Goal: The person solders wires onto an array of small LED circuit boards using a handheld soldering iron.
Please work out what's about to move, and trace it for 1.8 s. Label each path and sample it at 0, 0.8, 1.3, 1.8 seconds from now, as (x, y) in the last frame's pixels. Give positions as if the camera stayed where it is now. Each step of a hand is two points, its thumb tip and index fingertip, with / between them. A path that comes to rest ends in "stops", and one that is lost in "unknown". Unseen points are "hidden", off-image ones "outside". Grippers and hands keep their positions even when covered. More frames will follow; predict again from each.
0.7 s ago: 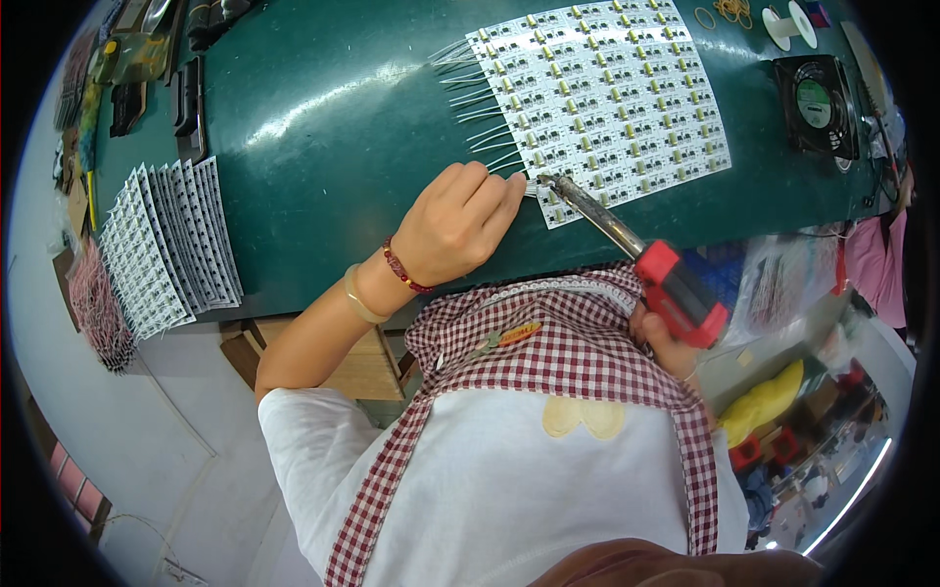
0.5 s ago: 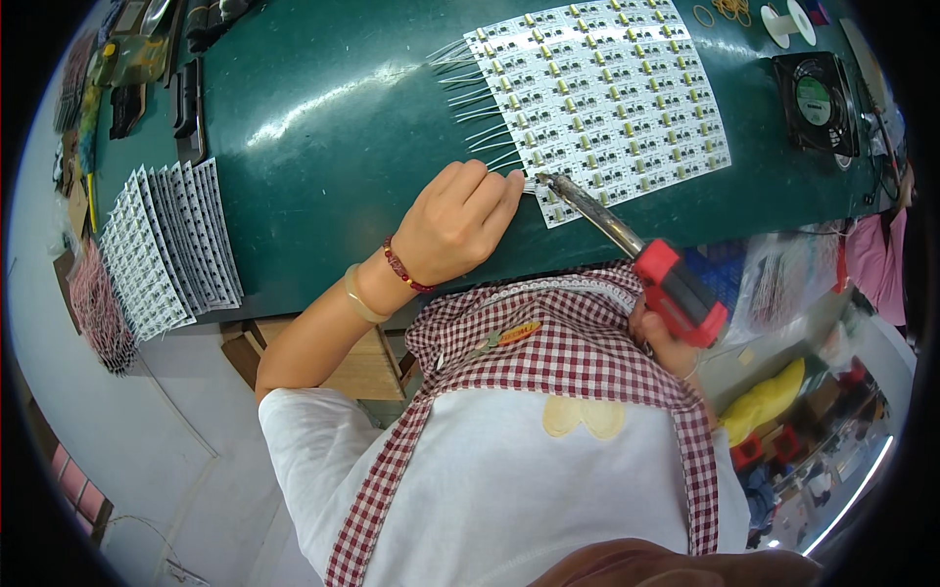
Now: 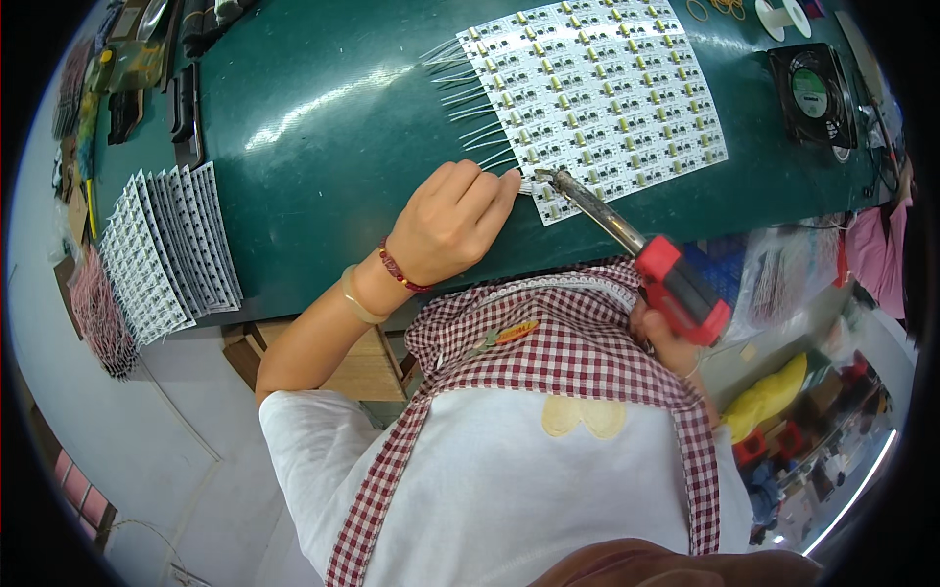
thin white wires: (526, 182) (527, 186) (533, 201) (533, 200)
left hand: (489, 204)/(512, 175) (499, 204)/(518, 178) (500, 221)/(521, 195) (500, 220)/(524, 195)

